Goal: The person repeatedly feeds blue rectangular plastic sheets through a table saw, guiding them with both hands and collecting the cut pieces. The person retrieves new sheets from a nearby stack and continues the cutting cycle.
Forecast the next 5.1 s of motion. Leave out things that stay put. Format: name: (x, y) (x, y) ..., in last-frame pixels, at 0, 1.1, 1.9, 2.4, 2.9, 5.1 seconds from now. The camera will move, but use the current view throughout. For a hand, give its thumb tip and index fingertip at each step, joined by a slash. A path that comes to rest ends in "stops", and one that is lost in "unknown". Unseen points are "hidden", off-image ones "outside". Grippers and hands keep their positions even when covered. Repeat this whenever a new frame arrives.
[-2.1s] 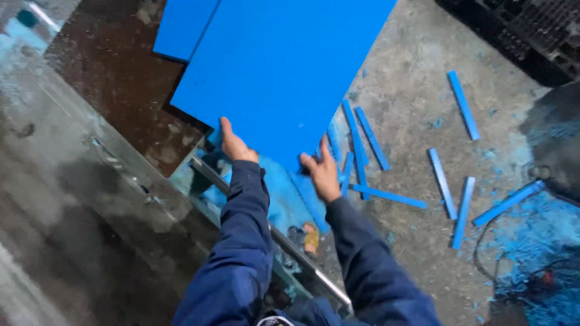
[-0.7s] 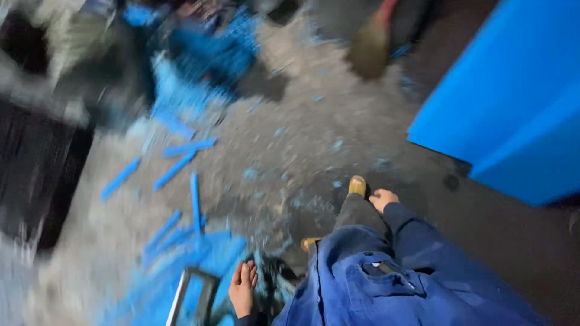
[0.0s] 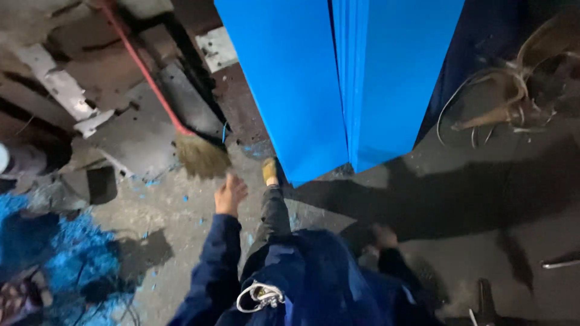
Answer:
long blue plastic sheet: (290, 86) (280, 87) (358, 120) (356, 145) (290, 180) (259, 290)
left hand: (230, 176)/(239, 178) (212, 17)/(211, 23) (280, 121)/(282, 125) (245, 246)/(242, 236) (174, 301)/(181, 311) outside
right hand: (373, 219)/(378, 216) (387, 255)/(390, 252) (430, 42)/(411, 46) (425, 127)/(416, 114) (326, 187)/(322, 178) unknown

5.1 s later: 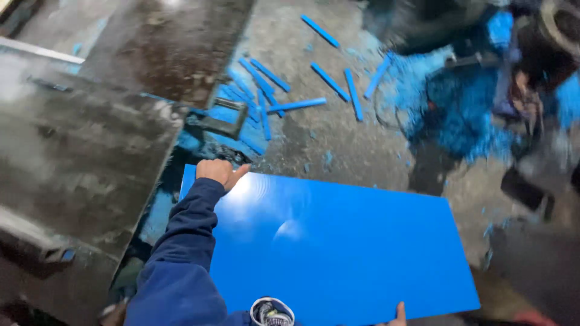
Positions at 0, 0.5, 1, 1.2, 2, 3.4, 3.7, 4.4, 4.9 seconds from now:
long blue plastic sheet: (331, 249) (183, 18) outside outside outside outside outside outside outside
left hand: (249, 169)/(225, 178) (178, 154)/(170, 181) (181, 169)/(195, 194) (203, 173)/(217, 197) (281, 238)/(272, 244) (179, 126)/(176, 133) (183, 113)/(184, 128) (197, 126)/(209, 146) (193, 118)/(194, 133)

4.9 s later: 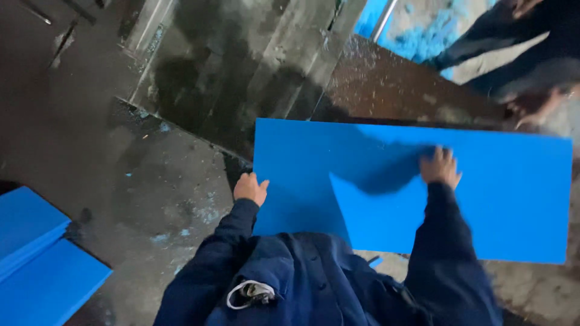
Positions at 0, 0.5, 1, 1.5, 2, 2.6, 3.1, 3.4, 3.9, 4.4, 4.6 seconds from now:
long blue plastic sheet: (408, 190) (258, 41) outside outside outside stops
left hand: (266, 181)/(253, 177) (314, 123)/(313, 105) (141, 66)/(125, 54) (143, 28)/(121, 13) (149, 17)/(130, 17) (147, 15)/(127, 12) (147, 17)/(127, 13) stops
right hand: (417, 162)/(437, 146) (303, 196)/(331, 171) (325, 165)/(367, 146) (345, 112)/(384, 92) (250, 161)/(277, 156) (277, 196)/(291, 212) (251, 159)/(274, 165) (225, 138)/(247, 130) (246, 150)/(271, 157) (231, 149)/(250, 151) (227, 149)/(254, 150)

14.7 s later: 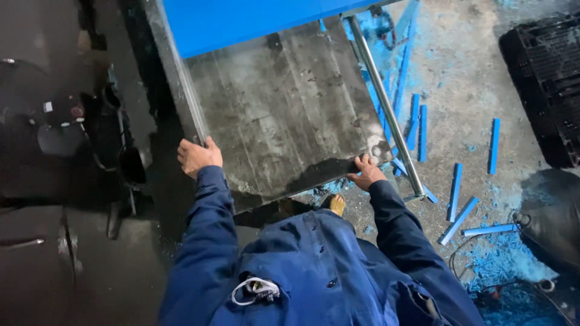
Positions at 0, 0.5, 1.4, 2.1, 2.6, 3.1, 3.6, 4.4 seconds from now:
long blue plastic sheet: (254, 20) (254, 20) outside (266, 38) (285, 57) (300, 64) (301, 80) (414, 49)
left hand: (209, 138)/(186, 145) (211, 139)/(180, 135) (201, 124)/(184, 132) (202, 124)/(184, 130) (207, 120)/(180, 115) (257, 93)/(238, 74) (263, 110)/(241, 89) (264, 214)/(244, 210)
right hand: (347, 177)/(356, 158) (349, 179)/(357, 159) (271, 48)/(274, 27) (255, 41)/(264, 21) (263, 53)/(268, 32) (267, 62)/(274, 41) (271, 75)/(277, 54) (331, 185)/(340, 163)

